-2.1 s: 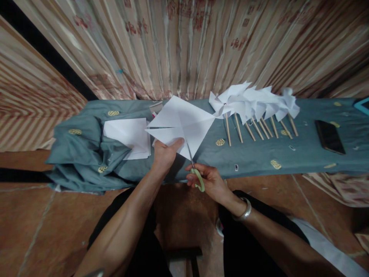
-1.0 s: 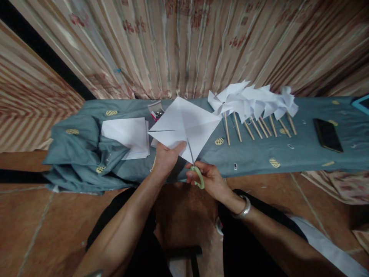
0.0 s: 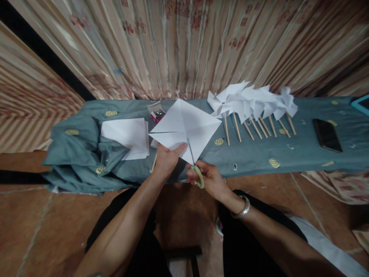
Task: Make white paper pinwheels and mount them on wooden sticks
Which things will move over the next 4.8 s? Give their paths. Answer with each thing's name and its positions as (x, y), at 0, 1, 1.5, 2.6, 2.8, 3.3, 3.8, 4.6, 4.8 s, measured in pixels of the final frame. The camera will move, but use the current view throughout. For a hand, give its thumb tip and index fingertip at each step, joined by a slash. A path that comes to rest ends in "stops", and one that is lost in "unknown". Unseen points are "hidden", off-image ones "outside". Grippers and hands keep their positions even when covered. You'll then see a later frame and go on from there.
white paper square with diagonal slits: (185, 131) (184, 132) (177, 129) (198, 151) (202, 141) (188, 130) (167, 123) (175, 127) (176, 126)
green-handled scissors: (195, 166) (195, 166) (197, 175) (232, 149) (235, 145) (220, 141) (203, 163) (199, 175) (199, 175)
left hand: (187, 143)/(183, 140) (187, 144)/(183, 141) (180, 140)/(174, 137) (193, 164)/(187, 158) (189, 151)/(188, 148) (200, 148)/(194, 143) (176, 140)/(166, 127) (183, 145)/(175, 131) (183, 145)/(176, 132)
right hand: (185, 173)/(189, 172) (184, 173)/(188, 172) (189, 183)/(190, 180) (218, 158)/(221, 149) (220, 151)/(225, 144) (205, 142)/(209, 139) (196, 164)/(192, 165) (194, 183)/(189, 182) (194, 183)/(189, 182)

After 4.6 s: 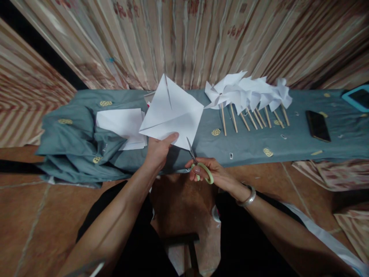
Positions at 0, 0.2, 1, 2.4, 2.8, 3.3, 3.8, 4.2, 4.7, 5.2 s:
white paper square with diagonal slits: (172, 115) (173, 115) (173, 115) (174, 111) (177, 112) (179, 114) (182, 115) (184, 117) stops
green-handled scissors: (196, 162) (196, 162) (197, 162) (193, 155) (194, 155) (194, 154) stops
left hand: (180, 133)/(172, 120) (181, 134)/(173, 122) (180, 132)/(172, 123) (180, 126)/(175, 121) (181, 127)/(176, 123) (183, 129)/(178, 124) (185, 131)/(179, 125) (186, 132)/(182, 129) stops
right hand: (191, 169)/(186, 170) (191, 169)/(186, 169) (190, 169)/(188, 169) (188, 161)/(186, 161) (187, 161)/(186, 161) (188, 160)/(187, 161) (189, 158)/(188, 159) (189, 158)/(187, 158) (189, 158)/(187, 160) (189, 158)/(191, 160)

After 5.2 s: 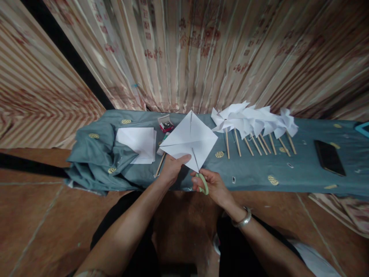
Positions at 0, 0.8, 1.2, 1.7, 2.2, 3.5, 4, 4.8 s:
white paper square with diagonal slits: (191, 142) (191, 142) (191, 142) (191, 143) (191, 143) (192, 143) (191, 143) (184, 144)
green-handled scissors: (199, 173) (200, 174) (200, 174) (199, 173) (199, 173) (200, 174) (200, 174) (238, 172)
left hand: (192, 156)/(188, 151) (192, 156)/(188, 152) (192, 156)/(188, 150) (192, 156)/(188, 151) (192, 156)/(188, 151) (194, 157)/(190, 154) (193, 157)/(189, 153) (185, 160)/(181, 150)
right hand: (191, 179)/(193, 180) (193, 178)/(192, 181) (193, 177)/(191, 180) (191, 178)/(191, 180) (191, 178)/(192, 181) (193, 177)/(191, 179) (191, 178)/(192, 181) (225, 181)/(224, 172)

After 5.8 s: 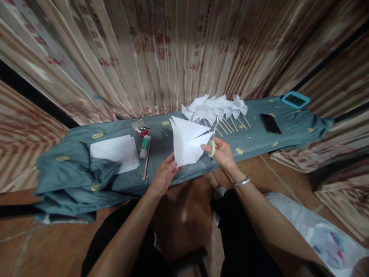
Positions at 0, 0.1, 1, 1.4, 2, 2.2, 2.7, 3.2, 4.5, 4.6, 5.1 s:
white paper square with diagonal slits: (188, 142) (186, 139) (154, 137) (162, 137) (167, 139) (167, 139) (167, 138) (168, 139) stops
green-handled scissors: (212, 139) (210, 138) (191, 168) (191, 176) (193, 174) stops
left hand: (176, 160)/(181, 155) (176, 160)/(181, 157) (164, 148)/(155, 141) (170, 150)/(159, 141) (174, 153)/(165, 142) (174, 153)/(166, 142) (175, 153)/(166, 143) (174, 153)/(165, 143) (174, 154)/(165, 144) stops
right hand: (200, 147)/(205, 143) (198, 144)/(203, 141) (184, 175)/(182, 170) (186, 185)/(183, 183) (188, 183)/(184, 182) (188, 183)/(185, 182) (187, 183)/(185, 182) stops

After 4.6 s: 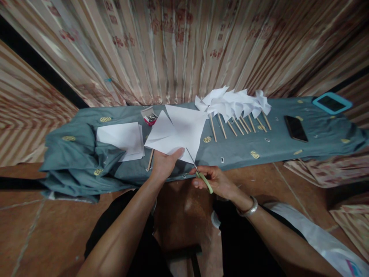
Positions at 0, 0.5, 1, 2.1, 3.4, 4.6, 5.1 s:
white paper square with diagonal slits: (178, 132) (179, 134) (180, 135) (186, 139) (186, 139) (178, 135) (183, 138)
green-handled scissors: (198, 172) (198, 172) (199, 171) (202, 171) (201, 171) (205, 174) (232, 148)
left hand: (183, 148)/(174, 136) (184, 149)/(176, 138) (186, 150)/(180, 142) (190, 154)/(184, 147) (190, 155)/(185, 148) (184, 147)/(177, 140) (189, 149)/(182, 144)
right hand: (191, 184)/(190, 179) (191, 183)/(189, 178) (191, 183)/(190, 177) (191, 181)/(190, 176) (190, 179)/(193, 178) (201, 185)/(201, 175) (234, 155)/(240, 151)

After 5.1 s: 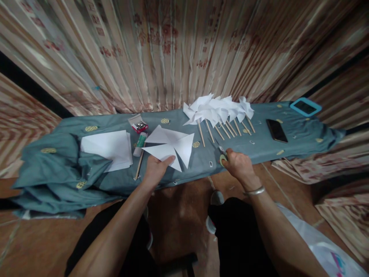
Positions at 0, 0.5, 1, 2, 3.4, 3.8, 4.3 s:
green-handled scissors: (221, 152) (213, 149) (210, 148) (215, 150) stops
green and white glue stick: (140, 145) (140, 145) (140, 145) (138, 142) (196, 136) (195, 140) (194, 142)
left hand: (177, 156)/(171, 151) (176, 156)/(172, 153) (170, 157)/(163, 162) (136, 147)/(135, 139) (186, 160)/(174, 136) (185, 167)/(184, 155) (183, 165)/(179, 148)
right hand: (222, 159)/(227, 155) (214, 152)/(218, 148) (207, 147)/(210, 145) (175, 154)/(170, 148) (196, 132)/(194, 137) (197, 135)/(194, 141) (195, 138)/(192, 142)

